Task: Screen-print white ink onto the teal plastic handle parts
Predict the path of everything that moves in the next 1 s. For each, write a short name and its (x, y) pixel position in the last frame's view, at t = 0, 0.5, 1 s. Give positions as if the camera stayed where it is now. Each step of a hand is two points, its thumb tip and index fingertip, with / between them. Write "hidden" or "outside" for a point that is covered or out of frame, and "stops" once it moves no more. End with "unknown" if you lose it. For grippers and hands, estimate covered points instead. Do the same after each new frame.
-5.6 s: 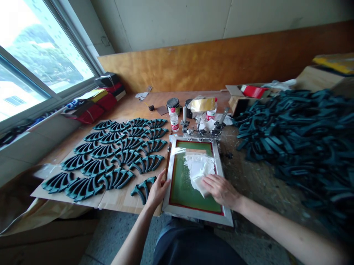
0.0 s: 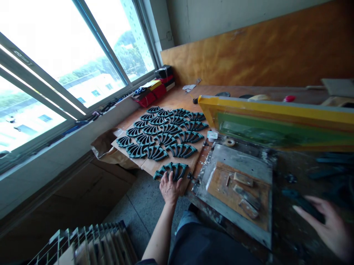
teal plastic handle: (159, 174) (161, 165) (161, 165)
teal plastic handle: hidden (248, 191) (235, 181)
left hand: (175, 178)/(167, 173) (180, 178)/(176, 169) (176, 182)/(171, 170)

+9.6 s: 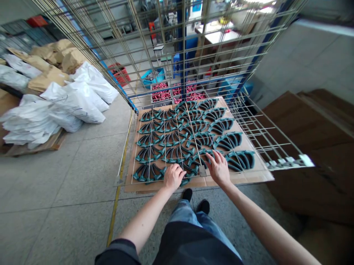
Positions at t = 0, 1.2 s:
left hand: (185, 171)/(183, 171) (188, 163)/(185, 154)

